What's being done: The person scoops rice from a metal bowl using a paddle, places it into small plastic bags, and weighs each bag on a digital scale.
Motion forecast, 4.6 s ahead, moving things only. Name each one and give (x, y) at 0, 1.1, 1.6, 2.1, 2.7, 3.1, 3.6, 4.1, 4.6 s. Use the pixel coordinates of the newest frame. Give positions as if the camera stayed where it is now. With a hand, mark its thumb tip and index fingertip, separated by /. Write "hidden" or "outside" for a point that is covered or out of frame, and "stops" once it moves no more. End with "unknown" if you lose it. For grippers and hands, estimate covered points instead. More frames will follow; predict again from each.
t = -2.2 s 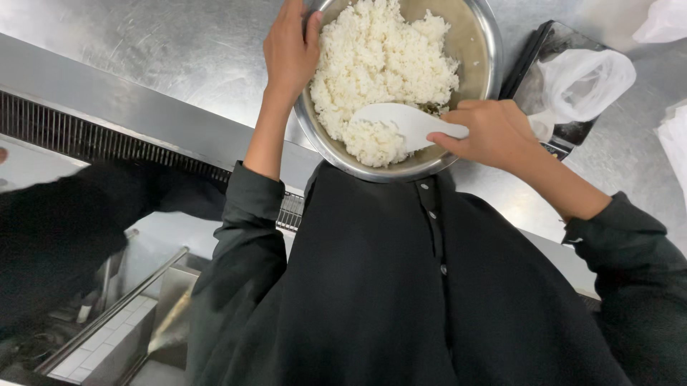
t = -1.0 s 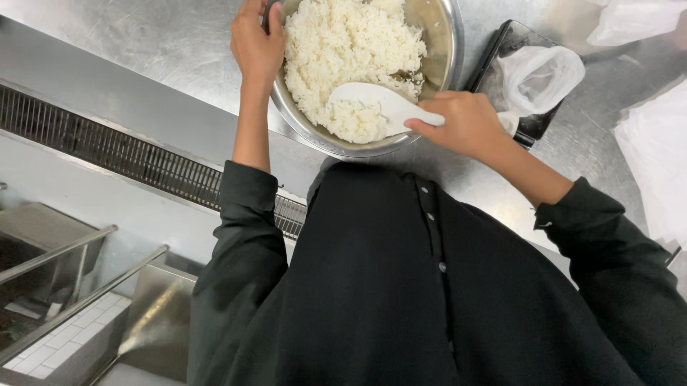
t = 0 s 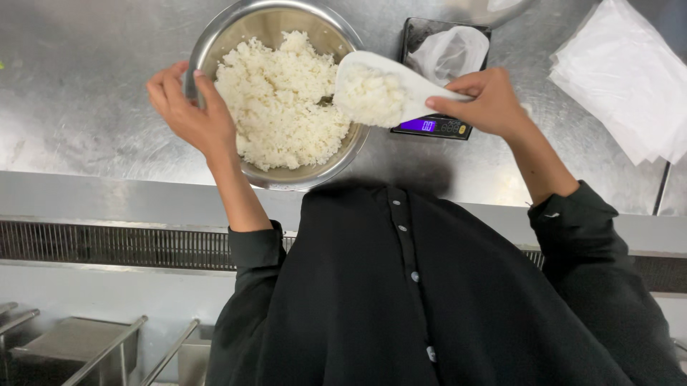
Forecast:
white rice paddle: (399, 90) (500, 60) (499, 41) (484, 34) (493, 34) (506, 25) (561, 27) (581, 44) (376, 49)
small translucent plastic bag: (451, 54) (459, 52) (456, 58) (469, 54) (469, 56) (470, 46) (463, 42) (462, 32) (462, 32)
left hand: (202, 77)/(194, 68) (439, 45)/(438, 36) (436, 49)/(436, 38) (452, 42)/(457, 33) (451, 33)/(458, 27) (458, 26)/(459, 24) (451, 18)/(451, 17) (450, 18)/(435, 1) (221, 95)/(225, 79)
right hand: (433, 106)/(438, 98) (530, 68)/(551, 60) (517, 45)/(557, 32) (489, 27)/(515, 10) (489, 27)/(513, 13) (523, 21)/(546, 7) (600, 30)/(630, 24) (620, 56)/(633, 59) (436, 72)/(437, 58)

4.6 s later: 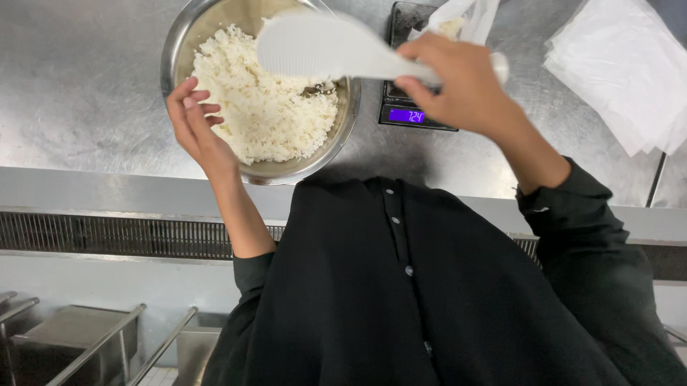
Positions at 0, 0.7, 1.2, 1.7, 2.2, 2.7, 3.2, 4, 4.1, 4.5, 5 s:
white rice paddle: (349, 54) (303, 87) (293, 94) (307, 115) (291, 133) (300, 123) (318, 104) (316, 95) (315, 95) (413, 48) (495, 27)
metal bowl of rice: (261, 86) (272, 91) (274, 83) (280, 90) (281, 93) (274, 90) (271, 83) (266, 79) (258, 80) (238, 66) (238, 66)
small translucent plastic bag: (462, 21) (462, 21) (462, 21) (462, 21) (462, 21) (462, 21) (462, 21) (462, 21) (462, 21) (462, 21) (431, 4)
left hand: (194, 98)/(199, 80) (178, 122)/(152, 102) (166, 102)/(157, 85) (162, 96)/(169, 87) (162, 92)/(174, 91) (159, 92)/(169, 87) (159, 86)/(171, 84) (158, 74)/(167, 77) (144, 74)/(149, 76) (211, 58)/(213, 51) outside
right hand: (411, 79)/(412, 64) (351, 92)/(343, 83) (340, 105)/(330, 88) (332, 116)/(331, 99) (316, 139)/(312, 121) (330, 124)/(328, 109) (350, 118)/(355, 100) (341, 104)/(351, 88) (344, 105)/(353, 89) (448, 67)/(455, 55) (531, 44)/(543, 39)

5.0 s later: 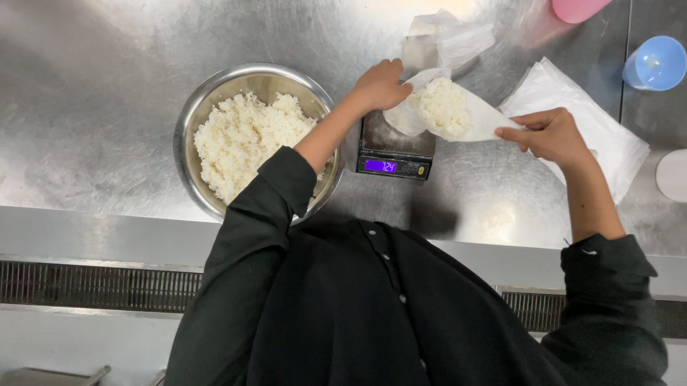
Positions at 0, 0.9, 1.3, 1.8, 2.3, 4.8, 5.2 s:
white rice paddle: (470, 118) (443, 86) (425, 81) (430, 69) (448, 56) (500, 165) (396, 142)
left hand: (409, 85)/(399, 76) (395, 96)/(403, 92) (401, 87)/(406, 77) (404, 74)/(413, 69) (409, 76)/(416, 67) (388, 67)/(383, 67) (345, 99)/(330, 70)
right hand: (500, 132)/(509, 127) (464, 94)/(482, 77) (429, 76)/(443, 66) (439, 71)/(452, 57) (480, 63)/(494, 49) (534, 174)/(546, 160) (424, 159)/(430, 138)

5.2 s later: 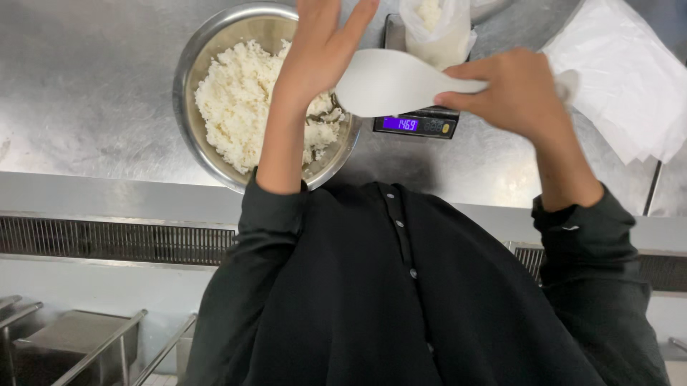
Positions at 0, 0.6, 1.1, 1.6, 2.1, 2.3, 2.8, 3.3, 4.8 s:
white rice paddle: (410, 84) (309, 126) (335, 133) (343, 132) (332, 139) (332, 135) (323, 145) (325, 113) (311, 140)
small translucent plastic bag: (438, 30) (438, 30) (438, 30) (482, 31) (457, 48) (457, 40) (452, 40) (429, 39) (429, 39)
left hand: (347, 24)/outside (239, 123)/(201, 103) (416, 2)/outside (479, 14)/(469, 26) outside/(463, 7) outside/(458, 2) outside/(427, 5) (228, 59)/(239, 48) (182, 118)/(182, 106)
right hand: (441, 104)/(451, 78) (328, 139)/(327, 123) (343, 142)/(340, 125) (337, 143)/(340, 125) (339, 145)/(342, 128) (339, 144)/(341, 123) (350, 164)/(339, 140) (381, 144)/(363, 119) (325, 151)/(310, 132)

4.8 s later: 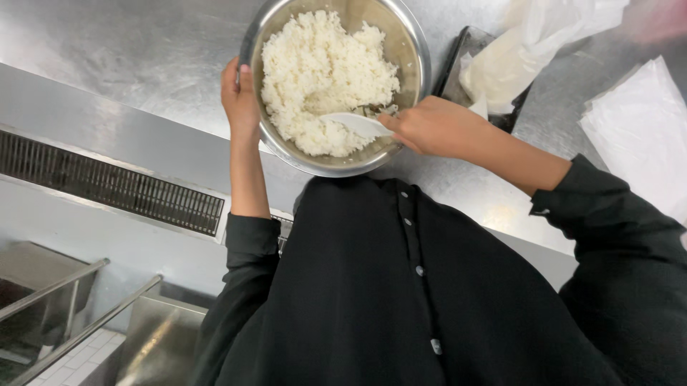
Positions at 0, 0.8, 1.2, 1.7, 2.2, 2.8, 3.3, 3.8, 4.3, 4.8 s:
white rice paddle: (365, 125) (383, 100) (387, 108) (380, 118) (375, 110) (392, 88) (414, 71) stops
metal bowl of rice: (335, 78) (336, 79) (338, 74) (338, 74) (340, 79) (355, 32) stops
small translucent plastic bag: (510, 64) (510, 64) (510, 64) (510, 64) (510, 64) (510, 64) (541, 62) (561, 50) (527, 70) (545, 69)
left hand: (243, 65)/(245, 54) (245, 65)/(250, 53) (248, 61)/(252, 50) (247, 61)/(253, 51) (250, 63)/(256, 55) (249, 53)/(233, 41) (549, 15)/outside (553, 9)/(561, 21) (550, 36)/(552, 42) (554, 36)/(548, 46)
right hand: (395, 138)/(382, 115) (412, 106)/(405, 87) (416, 112)/(414, 95) (410, 122)/(404, 103) (414, 118)/(407, 100) (427, 104)/(424, 86) (609, 14)/(625, 28) (624, 80)/(608, 63) (567, 66)/(567, 53) (604, 41)/(615, 22)

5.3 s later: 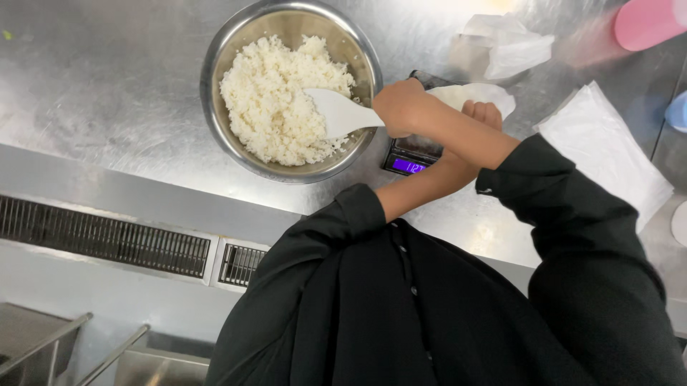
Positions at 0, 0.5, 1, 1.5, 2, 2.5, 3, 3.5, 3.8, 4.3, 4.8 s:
white rice paddle: (346, 114) (348, 87) (414, 50) (509, 72) (513, 91) (529, 98) (588, 100) (600, 132) (607, 147) (577, 159) (525, 166)
small translucent plastic bag: (472, 102) (492, 99) (465, 106) (448, 103) (446, 102) (465, 99) (464, 102) (486, 116) stops
left hand: (496, 132)/(490, 120) (472, 121)/(472, 117) (448, 86)/(464, 90) (436, 54)/(446, 58) (432, 57)/(438, 55) (458, 62)/(473, 59) (457, 58)/(455, 63) (480, 94)/(477, 81) (484, 102)/(480, 86) (483, 106)/(483, 85) (477, 114)/(477, 95)
right hand: (402, 123)/(397, 115) (375, 88)/(393, 78) (460, 55)/(476, 65) (542, 93)/(552, 98) (532, 101)/(563, 98) (552, 121)/(593, 145) (632, 121)/(633, 126) (623, 156)/(628, 163) (625, 171)/(629, 180) (591, 190)/(599, 206) (538, 186)/(548, 200)

